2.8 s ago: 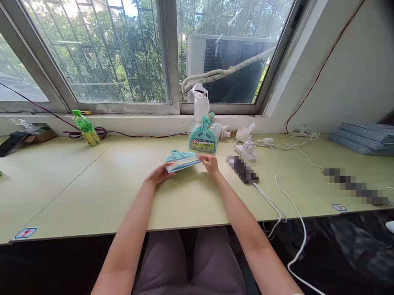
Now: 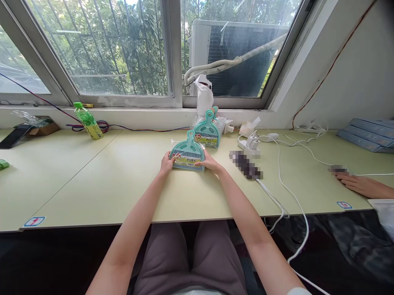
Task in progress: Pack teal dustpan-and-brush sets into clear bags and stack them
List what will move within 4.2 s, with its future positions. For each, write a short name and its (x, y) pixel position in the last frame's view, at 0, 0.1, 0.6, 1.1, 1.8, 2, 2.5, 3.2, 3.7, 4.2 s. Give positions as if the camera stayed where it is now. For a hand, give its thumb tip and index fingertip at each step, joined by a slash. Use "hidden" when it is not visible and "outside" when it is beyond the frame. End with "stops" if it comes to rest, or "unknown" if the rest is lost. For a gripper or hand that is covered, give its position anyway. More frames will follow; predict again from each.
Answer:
bagged teal dustpan-and-brush set: (188, 154) (188, 154) (186, 153) (185, 153) (205, 136) (206, 134) stops
left hand: (175, 157)/(175, 153) (176, 156)/(175, 153) (181, 158)/(174, 152) (178, 157)/(172, 151) (179, 156)/(173, 149) (181, 160)/(179, 155) (181, 162)/(182, 159) (203, 153)/(203, 145) (201, 148)/(200, 139) (194, 138)/(192, 136)
right hand: (194, 164)/(197, 146) (195, 164)/(197, 147) (194, 162)/(198, 146) (193, 164)/(196, 146) (213, 152)/(214, 144) (215, 148)/(217, 142) (215, 146)/(222, 141) (215, 143)/(218, 142) stops

